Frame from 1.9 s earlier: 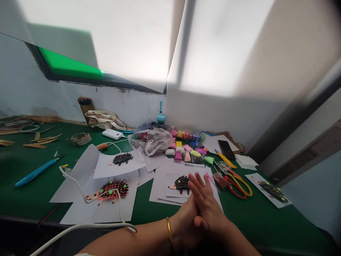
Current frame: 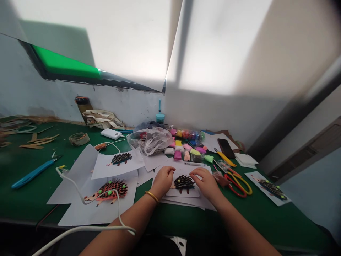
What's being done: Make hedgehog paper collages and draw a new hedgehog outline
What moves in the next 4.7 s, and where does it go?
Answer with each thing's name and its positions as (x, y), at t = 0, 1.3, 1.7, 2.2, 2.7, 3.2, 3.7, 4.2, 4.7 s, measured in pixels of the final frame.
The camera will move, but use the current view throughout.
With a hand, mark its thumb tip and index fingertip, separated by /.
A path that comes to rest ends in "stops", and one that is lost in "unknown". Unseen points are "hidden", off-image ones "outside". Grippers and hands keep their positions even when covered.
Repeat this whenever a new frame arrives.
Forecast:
left hand: (172, 171)/(176, 170) (176, 170)/(179, 168) (175, 170)/(179, 169) (177, 172)/(180, 169) (177, 172)/(180, 169) (176, 171)/(180, 169) (176, 171)/(179, 169) (171, 166)/(175, 166) (192, 186)/(192, 194)
right hand: (191, 175)/(189, 176) (184, 172)/(183, 173) (183, 172)/(181, 173) (187, 174)/(185, 176) (187, 175)/(185, 176) (194, 180)/(187, 175) (194, 181)/(187, 177) (205, 181)/(201, 177) (199, 186)/(198, 190)

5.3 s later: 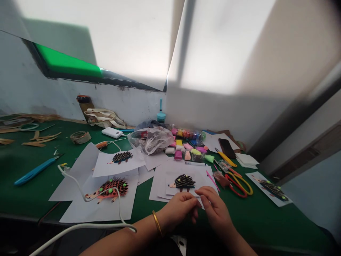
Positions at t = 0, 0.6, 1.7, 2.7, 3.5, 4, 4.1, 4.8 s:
left hand: (201, 197)/(199, 207) (199, 196)/(195, 204) (201, 196)/(197, 204) (175, 173)/(191, 176) (171, 170)/(189, 171) stops
right hand: (202, 197)/(195, 194) (198, 202)/(192, 202) (197, 201)/(196, 202) (186, 210)/(180, 193) (180, 236)/(176, 186) (181, 243)/(174, 191) (180, 238)/(176, 189) (182, 230)/(178, 190)

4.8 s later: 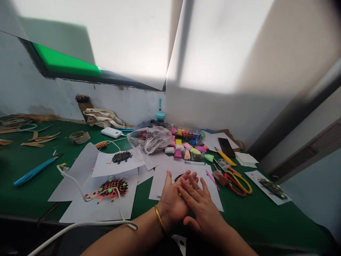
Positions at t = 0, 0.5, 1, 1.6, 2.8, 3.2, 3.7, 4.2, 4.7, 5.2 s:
small yellow-green clay ball: (180, 194) (182, 198) (185, 201) hidden (192, 179) stops
left hand: (169, 168)/(187, 169) (169, 170)/(186, 171) (174, 171)/(190, 174) (167, 161)/(169, 160) (173, 167)/(174, 165) stops
right hand: (182, 230)/(178, 190) (184, 219)/(177, 199) (188, 203)/(187, 204) (200, 178)/(200, 177) (194, 178)/(192, 179) stops

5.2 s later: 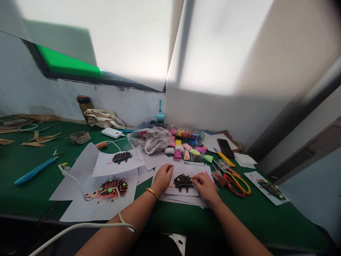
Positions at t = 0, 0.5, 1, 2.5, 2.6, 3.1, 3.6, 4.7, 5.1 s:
left hand: (172, 168)/(174, 167) (169, 166)/(170, 164) (169, 173)/(169, 172) stops
right hand: (193, 179)/(192, 180) (203, 174)/(200, 171) (204, 175)/(200, 171) (223, 174)/(222, 169) (226, 173)/(226, 169) (216, 167)/(213, 167) (208, 170)/(209, 173) (203, 176)/(200, 176) (190, 166)/(187, 166)

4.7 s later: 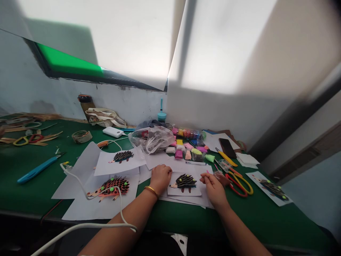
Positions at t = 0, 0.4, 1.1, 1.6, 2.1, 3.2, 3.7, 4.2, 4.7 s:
left hand: (170, 172)/(171, 173) (170, 172)/(171, 173) (185, 174)/(186, 173) (185, 175)/(186, 175) (187, 176)/(188, 174) (177, 169)/(179, 168) (179, 172)/(178, 171) stops
right hand: (204, 176)/(201, 175) (191, 166)/(189, 165) (187, 170)/(187, 177) (187, 171)/(187, 178) (186, 172)/(187, 178) (198, 167)/(197, 168) (198, 167)/(199, 173) (195, 162)/(195, 169) (193, 164)/(195, 166)

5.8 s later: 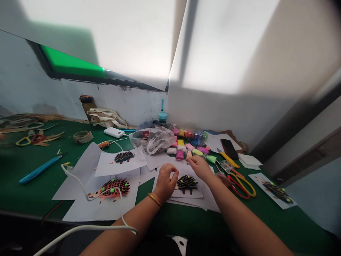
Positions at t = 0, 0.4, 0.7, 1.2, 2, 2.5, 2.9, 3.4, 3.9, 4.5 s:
left hand: (177, 171)/(177, 174) (179, 172)/(180, 178) (179, 172)/(181, 179) (183, 173)/(183, 180) (186, 175)/(185, 181) (180, 168)/(183, 170) (182, 159)/(181, 166) (178, 163)/(180, 164) (179, 164)/(177, 166) (176, 165)/(175, 166)
right hand: (188, 160)/(186, 163) (181, 177)/(179, 174) (181, 175)/(179, 175) (184, 176)/(183, 177) (189, 177)/(186, 178) (199, 169)/(198, 173) (197, 164)/(197, 168) (198, 163)/(197, 164) stops

